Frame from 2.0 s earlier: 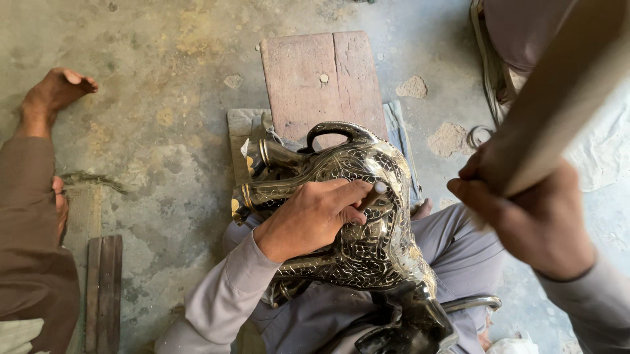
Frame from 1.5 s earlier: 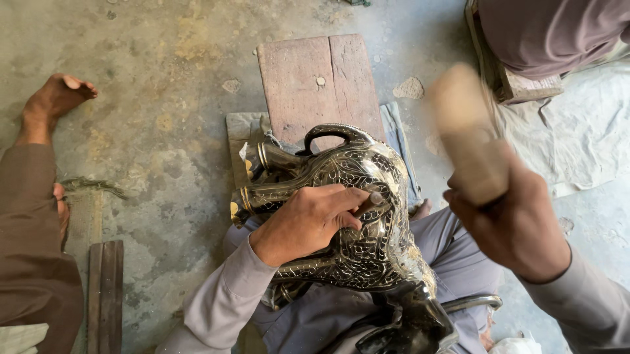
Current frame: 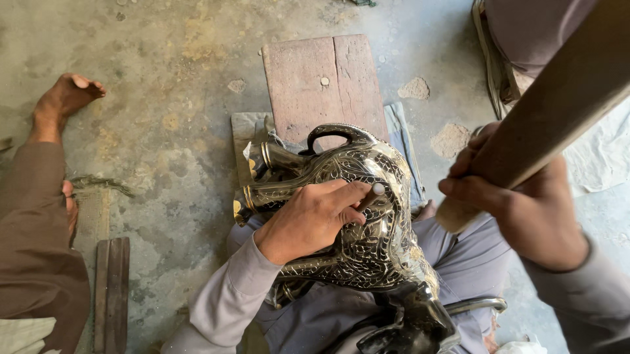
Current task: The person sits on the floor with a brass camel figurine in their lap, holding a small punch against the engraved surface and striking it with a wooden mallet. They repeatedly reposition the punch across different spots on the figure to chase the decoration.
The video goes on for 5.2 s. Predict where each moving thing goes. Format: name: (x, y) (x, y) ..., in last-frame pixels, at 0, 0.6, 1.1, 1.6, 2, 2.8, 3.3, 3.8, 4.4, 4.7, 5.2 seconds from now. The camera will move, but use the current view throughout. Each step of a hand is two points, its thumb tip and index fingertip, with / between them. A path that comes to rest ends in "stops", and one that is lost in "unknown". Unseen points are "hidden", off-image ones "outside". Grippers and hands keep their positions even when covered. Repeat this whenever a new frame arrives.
wooden mallet: (551, 103) (455, 135) (557, 155) (485, 139) (455, 155) (473, 186) (494, 213) (484, 224) (412, 130) (416, 138) (417, 138)
small metal punch: (372, 195) (373, 197) (379, 193) (380, 195) (358, 206) (266, 219) (262, 263) (379, 172) (386, 166) (386, 171) (387, 172)
engraved black and brass animal figurine: (364, 226) (364, 226) (364, 226) (364, 226) (364, 226) (364, 226) (359, 224) (378, 224) (374, 229) stops
left hand: (363, 213)/(369, 189) (365, 216)/(374, 190) (367, 212)/(376, 185) (366, 213)/(377, 185) (363, 224)/(360, 206) (288, 226)/(280, 219) (275, 265)/(267, 254) (395, 186)/(382, 159) (396, 184)/(393, 161) (396, 184)/(393, 156) (395, 187)/(391, 164)
right hand: (453, 188)/(466, 162) (455, 189)/(454, 175) (471, 183)/(488, 175) (463, 199)/(476, 177) (472, 209)/(502, 182) (483, 212)/(518, 192) (473, 234)/(480, 241) (468, 241)/(475, 245) (482, 160)/(471, 135) (493, 158)/(481, 132) (494, 167)/(479, 137)

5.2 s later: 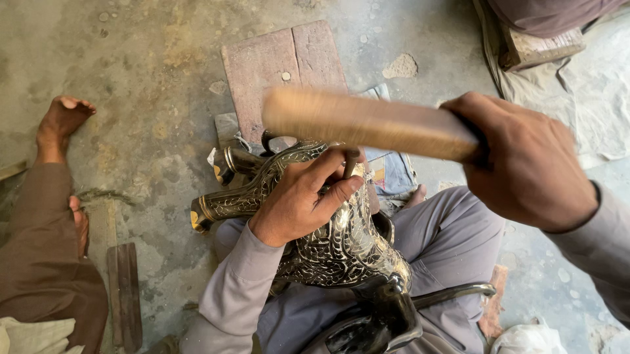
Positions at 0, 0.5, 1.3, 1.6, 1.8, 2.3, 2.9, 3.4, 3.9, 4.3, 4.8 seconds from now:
wooden mallet: (384, 126) (374, 112) (452, 153) (438, 111) (402, 126) (385, 120) (394, 127) (449, 127) (361, 85) (368, 103) (393, 121)
small metal punch: (349, 165) (348, 167) (310, 186) (314, 182) (317, 184) (324, 178) (328, 177) (314, 185) (316, 181) (321, 177) (324, 181)
left hand: (359, 180)/(354, 157) (357, 185)/(353, 162) (327, 185)/(318, 179) (330, 181)/(323, 185) (333, 180)/(326, 185) (341, 180)/(330, 183) (345, 181)/(336, 180) (332, 185)/(326, 190) (334, 182)/(328, 186) (338, 180)/(330, 184) (340, 180)/(331, 178)
right hand: (467, 148)/(447, 119) (454, 155)/(450, 124) (471, 159)/(451, 124) (495, 113)/(450, 71) (469, 104)/(424, 71) (451, 99)/(395, 60) (488, 131)/(436, 85) (472, 117)/(435, 96) (446, 76)/(390, 45) (459, 76)/(377, 47) (451, 94)/(407, 77)

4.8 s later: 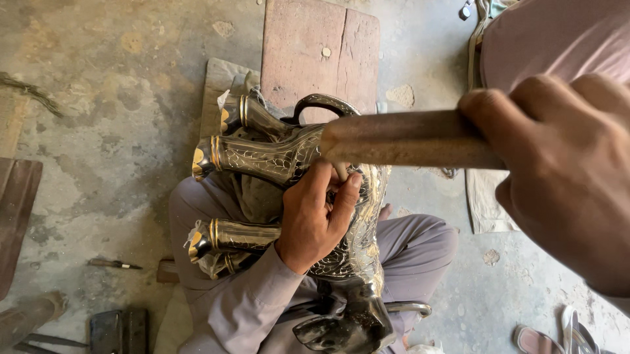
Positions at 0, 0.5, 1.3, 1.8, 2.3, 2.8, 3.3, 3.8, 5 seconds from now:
wooden mallet: (433, 139) (436, 153) (486, 86) (450, 130) (464, 101) (454, 73) (424, 114) (464, 156) (493, 115)
small metal punch: (341, 171) (345, 173) (352, 169) (351, 167) (345, 166) (340, 166) (336, 164) (322, 171) (303, 174)
left hand: (358, 175)/(347, 170) (361, 175)/(349, 177) (366, 178)/(358, 163) (366, 175)/(358, 165) (361, 177)/(353, 166) (356, 176)/(351, 157) (352, 177)/(345, 171) (340, 173)/(334, 167) (319, 177)/(313, 167)
right hand: (495, 134)/(469, 104) (506, 163)/(471, 114) (510, 162)/(514, 98) (527, 148)/(495, 88) (508, 137)/(498, 81) (496, 138)/(507, 68) (507, 149)/(493, 96) (484, 160)/(459, 125) (487, 111)/(489, 93)

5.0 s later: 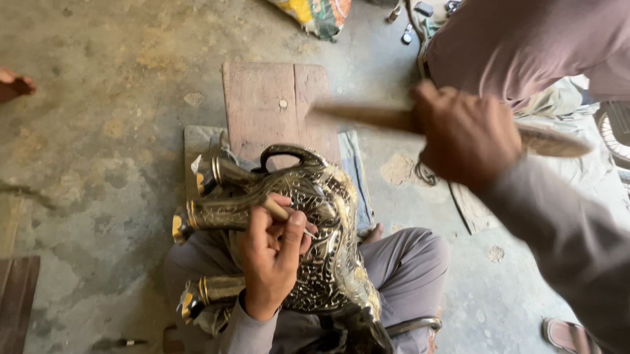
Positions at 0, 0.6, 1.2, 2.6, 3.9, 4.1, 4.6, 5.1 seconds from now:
wooden mallet: (443, 125) (416, 149) (375, 158) (363, 151) (427, 217) (439, 231) (424, 228) (417, 187)
small metal punch: (283, 214) (289, 206) (306, 204) (304, 202) (213, 286) (221, 283) (305, 198) (324, 197)
left hand: (299, 214)/(293, 206) (304, 204)/(299, 195) (320, 205)/(314, 201) (318, 205)/(312, 199) (228, 284)/(220, 276) (234, 283)/(222, 269) (321, 212)/(304, 201) (326, 216)/(322, 188)
right hand: (437, 123)/(435, 107) (431, 152)/(414, 126) (429, 149)/(405, 120) (378, 138)/(365, 129) (421, 247)/(434, 240) (423, 249)/(429, 245) (411, 244)/(420, 239) (430, 183)/(421, 161)

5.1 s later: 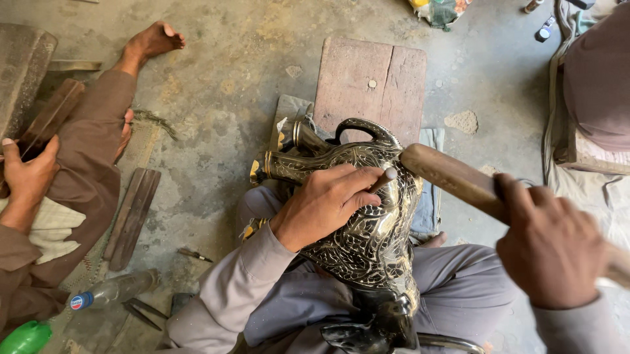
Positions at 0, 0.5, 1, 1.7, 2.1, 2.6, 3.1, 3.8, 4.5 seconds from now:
wooden mallet: (492, 200) (478, 182) (490, 185) (473, 163) (529, 139) (483, 227) (508, 276) (493, 262) (507, 263)
small metal punch: (382, 181) (380, 181) (383, 180) (380, 175) (380, 174) (338, 181) (261, 235) (275, 248) (338, 248)
engraved black and brass animal figurine: (366, 224) (366, 224) (366, 224) (366, 224) (366, 224) (366, 224) (361, 217) (361, 231) (353, 228)
left hand: (380, 199)/(383, 172) (378, 199)/(382, 169) (378, 199)/(382, 174) (374, 196)/(375, 170) (374, 198)/(377, 170) (347, 200)/(344, 184) (279, 245)/(272, 234) (293, 255)/(286, 241) (356, 250)/(345, 243)
right hand: (510, 199)/(507, 172) (518, 209)/(517, 161) (523, 223)/(535, 181) (506, 187)/(524, 155) (526, 191)/(526, 150) (497, 231)/(493, 203) (478, 285)/(488, 278) (468, 275)/(489, 270) (501, 257)/(481, 213)

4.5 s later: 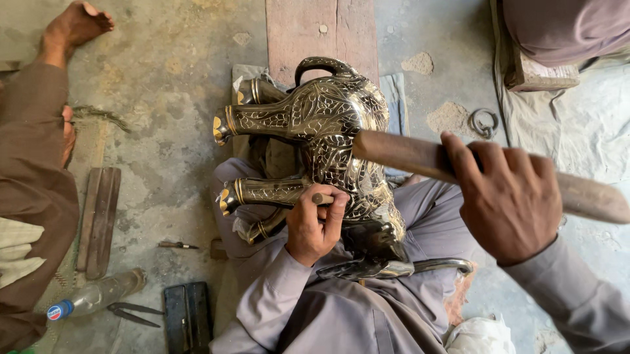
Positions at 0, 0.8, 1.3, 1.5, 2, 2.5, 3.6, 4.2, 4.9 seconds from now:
wooden mallet: (482, 172) (395, 171) (446, 164) (446, 166) (428, 181) (396, 183) (431, 182) (446, 183) (432, 151)
left hand: (342, 197)/(329, 193) (341, 205)/(335, 195) (341, 203)/(334, 193) (341, 205)/(333, 194) (341, 214)/(334, 192) (342, 211)/(335, 195) (341, 216)/(336, 194) (345, 211)/(337, 194) (340, 208)/(331, 192)
right hand: (476, 169)/(452, 130) (436, 161)/(392, 127) (426, 156)/(392, 131) (423, 155)/(395, 132) (441, 183)/(407, 152) (442, 163)/(412, 146) (433, 180)/(418, 147) (448, 188)/(426, 155) (412, 140)/(403, 129)

